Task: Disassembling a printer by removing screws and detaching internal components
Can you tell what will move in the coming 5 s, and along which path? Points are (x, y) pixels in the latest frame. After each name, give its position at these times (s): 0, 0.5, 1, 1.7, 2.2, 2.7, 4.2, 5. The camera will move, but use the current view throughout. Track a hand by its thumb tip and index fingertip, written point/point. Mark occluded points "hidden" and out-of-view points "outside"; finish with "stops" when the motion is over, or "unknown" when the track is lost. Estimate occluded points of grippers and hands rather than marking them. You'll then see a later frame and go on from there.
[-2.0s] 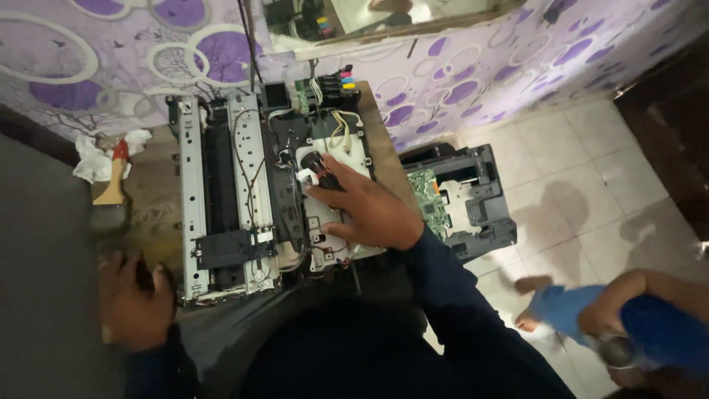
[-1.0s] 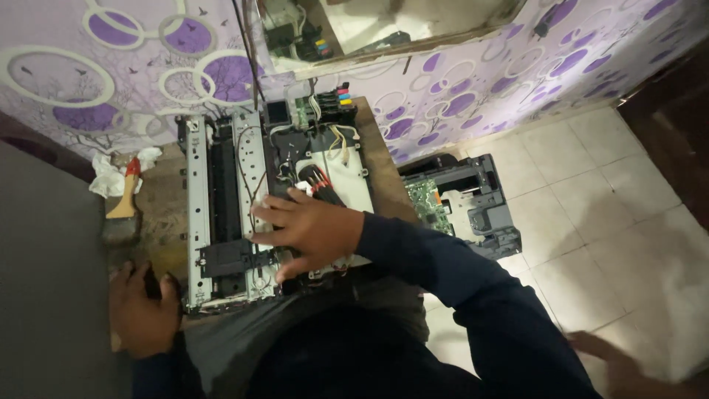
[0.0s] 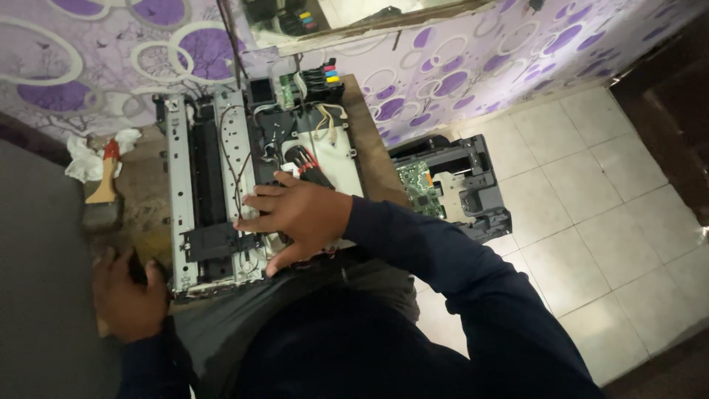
black and red multi-bit screwdriver: (309, 167) (309, 167) (309, 167) (309, 167) (309, 167) (309, 167) (316, 142) (117, 250)
left hand: (149, 262)/(128, 252) (149, 262)/(129, 250) (147, 261)/(130, 252) (149, 263)/(130, 251) (151, 263)/(131, 250) (150, 263)/(130, 251) (89, 274)/(78, 257) (123, 249)/(100, 237)
right hand: (275, 276)/(238, 225) (271, 273)/(236, 221) (271, 262)/(249, 204) (272, 261)/(252, 205) (274, 262)/(253, 190) (275, 263)/(257, 191) (295, 163)/(286, 130) (290, 227)/(275, 185)

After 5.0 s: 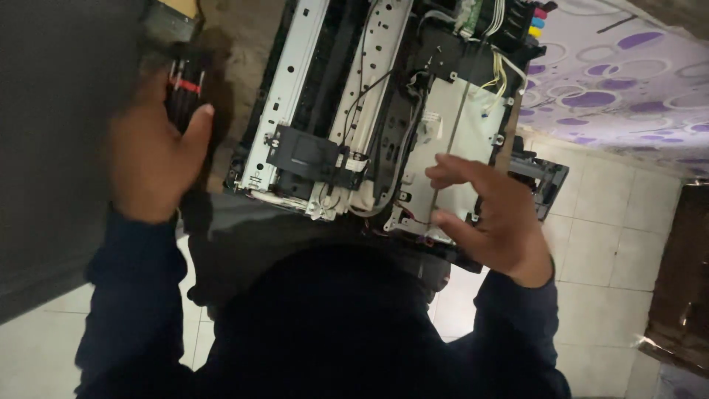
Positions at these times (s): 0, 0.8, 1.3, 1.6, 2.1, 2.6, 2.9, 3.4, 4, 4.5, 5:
black and red multi-bit screwdriver: (185, 93) (210, 80) (211, 77) (190, 70) (396, 206) (477, 208) (501, 207) (523, 195) (502, 171) (444, 177) (426, 181)
left hand: (208, 109)/(185, 77) (210, 121)/(184, 79) (214, 116)/(186, 88) (189, 102)/(184, 101) (346, 246)/(367, 202) (361, 236)/(377, 243) (374, 233)/(369, 243) (367, 212)/(362, 231) (303, 189)/(312, 144) (301, 190)/(318, 134) (302, 185)/(320, 138)
right hand: (431, 217)/(441, 157) (389, 180)/(380, 150) (401, 165)/(398, 149) (414, 152)/(410, 141) (382, 273)/(346, 167) (430, 273)/(384, 199) (465, 271)/(393, 230) (458, 249)/(398, 208) (404, 200)/(382, 184) (353, 198)/(352, 186) (341, 203)/(336, 185)

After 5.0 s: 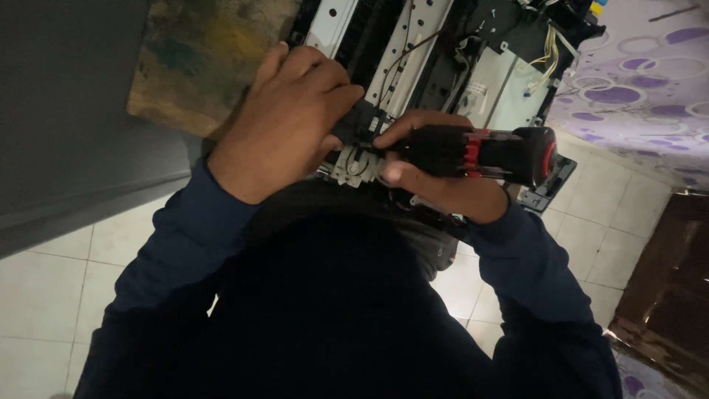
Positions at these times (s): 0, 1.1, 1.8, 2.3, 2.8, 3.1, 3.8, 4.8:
black and red multi-bit screwdriver: (471, 153) (447, 66) (453, 80) (449, 61) (447, 89) (440, 83) (557, 119) (522, 114)
right hand: (384, 165)/(377, 145) (374, 122)/(370, 130) (377, 124)/(381, 123) (377, 116)/(383, 121) (374, 133)/(381, 129) (378, 125)/(389, 140) (437, 123)/(440, 125) (422, 110)/(428, 116)

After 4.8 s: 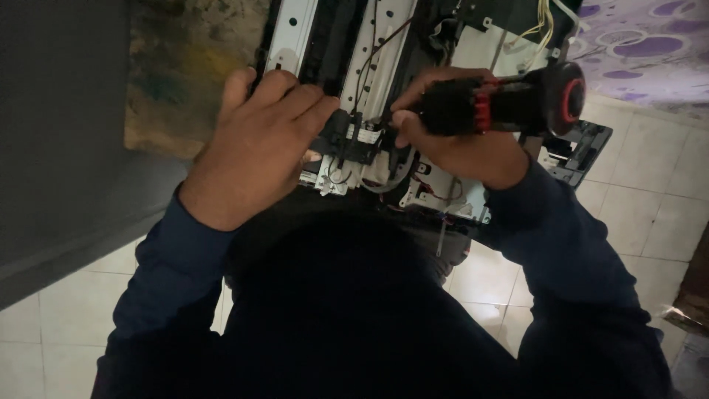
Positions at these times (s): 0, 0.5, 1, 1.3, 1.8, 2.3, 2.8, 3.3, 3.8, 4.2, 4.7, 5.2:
black and red multi-bit screwdriver: (495, 104) (499, 138) (495, 141) (492, 140) (486, 133) (514, 134) (462, 186) (458, 197) outside outside (369, 133) (200, 31)
black plastic cover: (335, 134) (335, 134) (335, 134) (335, 134) (335, 134) (335, 134) (335, 134) (332, 124) (454, 145) (489, 150) (485, 134) (485, 134)
left hand: (308, 159)/(336, 100) (306, 153)/(336, 100) (307, 154)/(335, 98) (308, 154)/(337, 98) (308, 152)/(336, 99) (315, 156)/(336, 100) (313, 154)/(336, 99) (315, 147)/(337, 95) (429, 125)/(485, 113) (461, 142)/(517, 122) (428, 222)/(430, 167) (215, 68)/(166, 32)
right hand: (385, 114)/(397, 118) (390, 145)/(391, 147) (391, 144)/(391, 146) (388, 143)/(393, 146) (391, 143)/(391, 142) (404, 122)/(409, 121) (390, 148)/(385, 131) (387, 141)/(389, 133) (584, 185)/(597, 187) (568, 213)/(578, 217) (387, 221)/(394, 208) (464, 191)/(477, 194)

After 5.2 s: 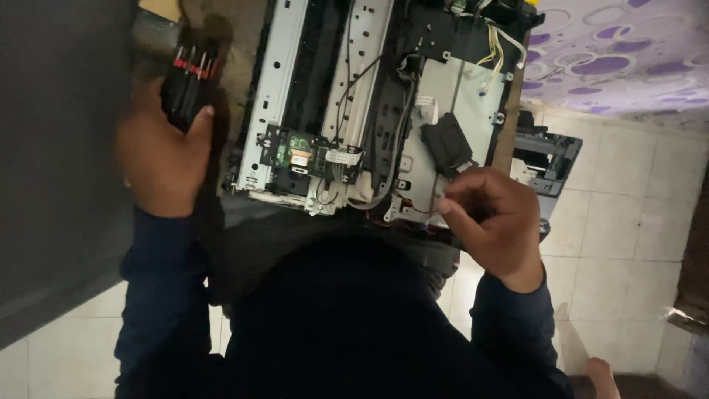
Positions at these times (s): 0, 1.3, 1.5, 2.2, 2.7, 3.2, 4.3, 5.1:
black and red multi-bit screwdriver: (192, 75) (395, 100) (443, 56) (462, 39) (414, 74) (397, 76) (414, 75) (391, 77)
left hand: (207, 106)/(161, 78) (352, 148)/(338, 76) (377, 109)/(392, 42) (367, 155)/(345, 150) (358, 174)/(343, 193) (360, 171)/(346, 177) (353, 171)/(342, 184) (359, 172)/(344, 182)
right hand: (438, 198)/(450, 201) (368, 195)/(360, 138) (382, 123)/(369, 71) (392, 87)/(414, 79) (377, 115)/(376, 81) (377, 115)/(412, 122) (380, 111)/(401, 107) (374, 122)/(397, 120)

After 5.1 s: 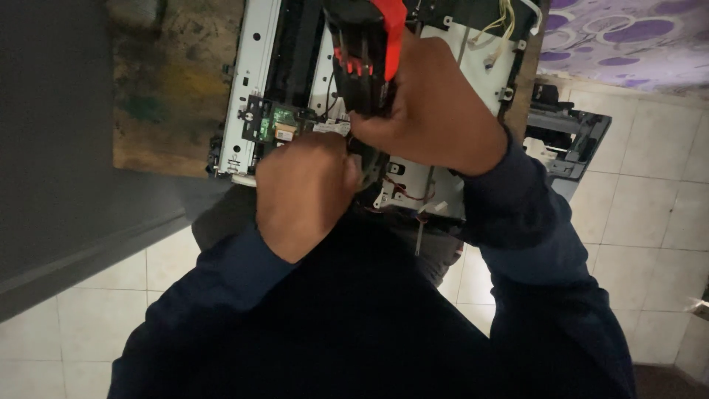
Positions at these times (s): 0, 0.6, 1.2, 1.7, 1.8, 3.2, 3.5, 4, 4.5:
black and red multi-bit screwdriver: (366, 53) (365, 53) (521, 52) (480, 76) (485, 76) (468, 67) stops
left hand: (348, 158)/(332, 168) (348, 154)/(331, 166) (353, 151)/(326, 175) (325, 163)/(315, 169) (289, 152)/(282, 135) (331, 172)/(332, 149) (337, 166)/(334, 150) (337, 163)/(334, 153) (332, 154)/(330, 155)
right hand: (355, 105)/(378, 102) (352, 105)/(365, 83) (476, 141)/(488, 107) (477, 135)/(485, 117) (473, 131)/(488, 107) (360, 125)/(363, 131) (338, 124)/(352, 135) (337, 126)/(361, 136) (322, 135)/(355, 136)

